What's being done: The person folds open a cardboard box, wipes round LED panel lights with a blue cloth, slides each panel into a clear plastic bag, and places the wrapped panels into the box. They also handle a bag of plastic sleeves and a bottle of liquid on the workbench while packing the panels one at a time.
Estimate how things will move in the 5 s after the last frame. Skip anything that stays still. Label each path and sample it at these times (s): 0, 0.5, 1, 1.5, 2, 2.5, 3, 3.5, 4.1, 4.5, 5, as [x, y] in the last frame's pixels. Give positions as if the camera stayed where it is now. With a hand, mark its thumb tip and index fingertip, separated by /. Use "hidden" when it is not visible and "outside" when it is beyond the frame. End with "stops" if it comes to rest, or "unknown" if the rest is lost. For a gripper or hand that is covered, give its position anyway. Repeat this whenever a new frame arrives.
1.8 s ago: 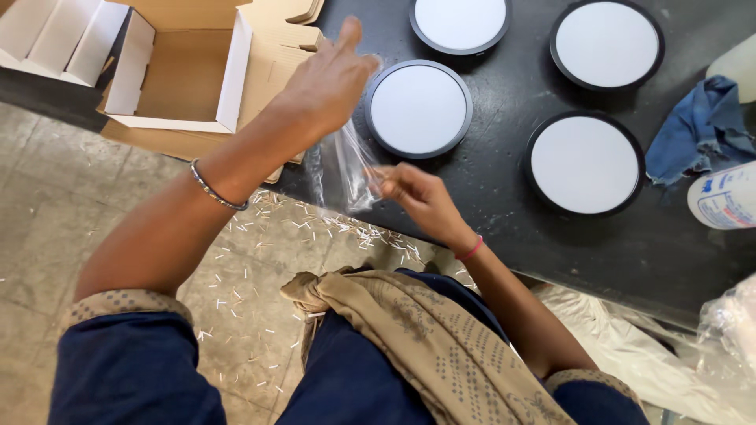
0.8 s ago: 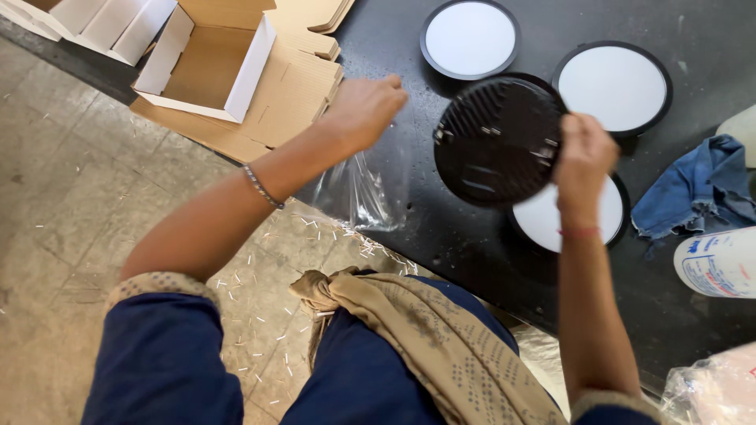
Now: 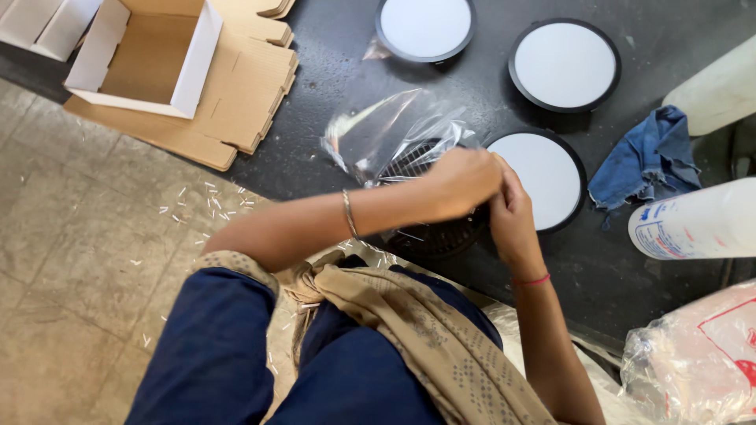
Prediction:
round LED panel light with black rim: [435, 201] [429, 169] [382, 147] [356, 129] [350, 123] [337, 122] [339, 172] [331, 166] [334, 169] [347, 173] [341, 171]
clear plastic bag: [396, 142] [420, 114] [366, 122] [349, 128] [353, 130] [359, 115] [352, 159] [345, 159] [345, 160] [357, 170] [352, 169]
left hand: [474, 184]/[479, 173] [373, 172]/[377, 155] [355, 192]/[353, 172] [334, 195]/[335, 188] [339, 178]/[362, 143] [338, 101]/[347, 115] [340, 83]/[358, 99] [351, 97]/[359, 98] [337, 107]/[346, 95] [351, 138]/[360, 125] [355, 133]/[365, 128]
right hand: [491, 180]/[490, 156] [494, 172]/[490, 152] [444, 163]/[443, 161] [394, 159]/[401, 146] [392, 162]/[400, 155] [442, 162]/[440, 153] [384, 140]/[379, 130] [361, 136]/[368, 129] [367, 141]/[372, 144] [376, 141]/[373, 140] [375, 139]/[371, 129]

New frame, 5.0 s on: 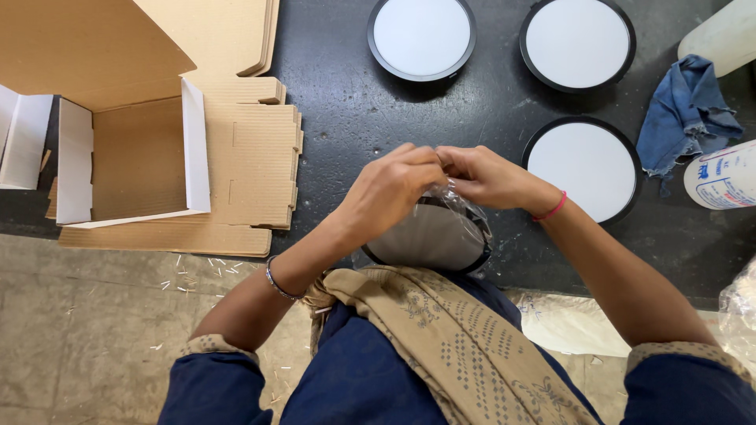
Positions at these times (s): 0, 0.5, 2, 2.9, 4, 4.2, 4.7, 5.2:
round LED panel light with black rim: [426, 233] [432, 232] [130, 147] [172, 160] hidden hidden hidden hidden
clear plastic bag: [432, 224] [436, 227] [128, 145] [175, 161] hidden hidden hidden hidden
white cardboard box with lid: [135, 155] [135, 155] [135, 155] [189, 147] [190, 162] [184, 161] [139, 97] [114, 64]
left hand: [430, 188]/[442, 182] [432, 208]/[430, 193] [26, 183]/[13, 179] [15, 58]/outside [135, 239]/[130, 187] [150, 247]/[117, 184] [25, 111]/outside outside
right hand: [441, 183]/[431, 173] [443, 188]/[424, 182] [165, 192]/[144, 186] [193, 6]/outside [263, 209]/[249, 160] [257, 222]/[239, 161] [179, 52]/outside outside

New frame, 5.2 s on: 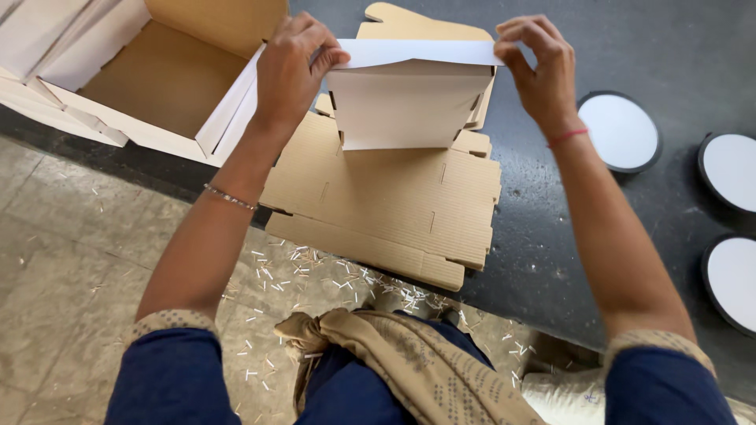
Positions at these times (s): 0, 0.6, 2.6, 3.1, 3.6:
white cardboard box with lid: [408, 94] [409, 84] [410, 99] [420, 96] [430, 92]
left hand: [353, 56]/[329, 46] [339, 1]/[333, 6] [444, 55]/[415, 50] unknown
right hand: [491, 45]/[500, 42] [505, 35]/[500, 21] [487, 107]/[491, 112] [357, 174]/[340, 157] [349, 134]/[352, 135]

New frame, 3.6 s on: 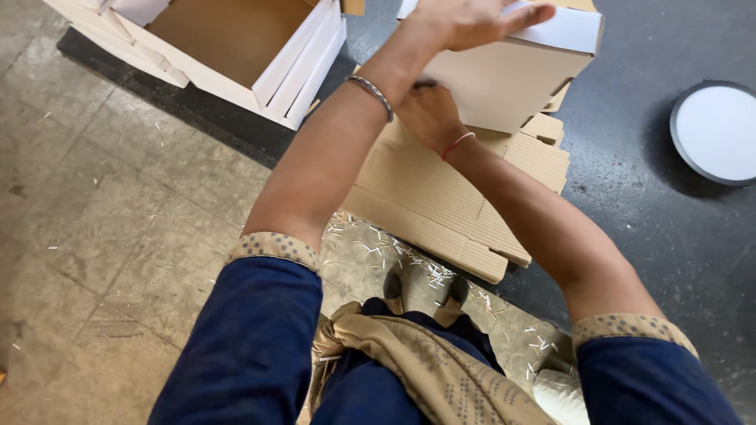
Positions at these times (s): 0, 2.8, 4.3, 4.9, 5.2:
left hand: [569, 8]/[543, 2] outside outside outside outside
right hand: [405, 102]/[409, 103] outside outside outside outside

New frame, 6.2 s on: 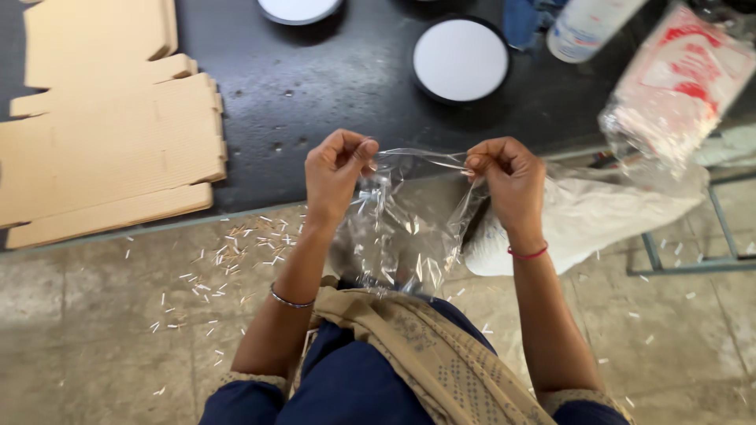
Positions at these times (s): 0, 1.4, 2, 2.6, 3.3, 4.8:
round LED panel light with black rim: [461, 60] [461, 60] [461, 60] [502, 33] [399, 120] [341, 87]
clear plastic bag: [404, 222] [230, 140] [302, 96] [318, 93] [365, 69] [334, 94]
left hand: [373, 139]/[372, 146] [256, 50]/[226, 52] [298, 62]/[329, 47] [359, 69]/[369, 65] [421, 110]/[434, 91] [342, 176]/[346, 162]
right hand: [473, 152]/[472, 153] [279, 81]/[279, 103] [354, 104]/[358, 81] [541, 27]/[536, 29] [449, 102]/[440, 84] [386, 110]/[386, 97]

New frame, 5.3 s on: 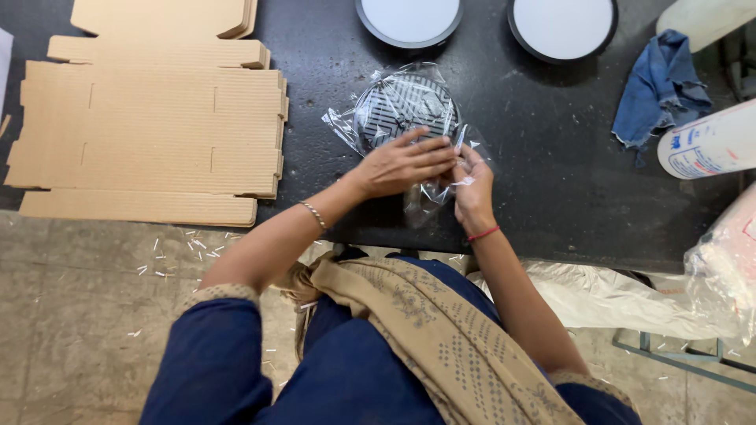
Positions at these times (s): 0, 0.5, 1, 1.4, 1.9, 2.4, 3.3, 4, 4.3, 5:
round LED panel light with black rim: [408, 119] [418, 181] [412, 201] [413, 200] [415, 202] [423, 204] [422, 201] [351, 127] stops
clear plastic bag: [408, 132] [430, 151] [415, 179] [415, 182] [419, 189] [430, 196] [432, 195] [354, 136] stops
left hand: [424, 178]/[450, 159] [399, 99]/[424, 118] [395, 95]/[425, 121] [414, 110]/[419, 117] [426, 144]/[421, 130] [437, 159]/[435, 147] [421, 184]/[422, 154] [373, 79]/[379, 56] [581, 244]/[601, 232] [673, 278]/[712, 268]
right hand: [453, 157]/[452, 140] [496, 139]/[481, 132] [440, 160]/[426, 145] [428, 166]/[425, 157] [428, 165]/[416, 151] [435, 164]/[421, 149] [441, 158]/[419, 150] [683, 298]/[709, 285] [701, 267]/[715, 253] [739, 282]/outside

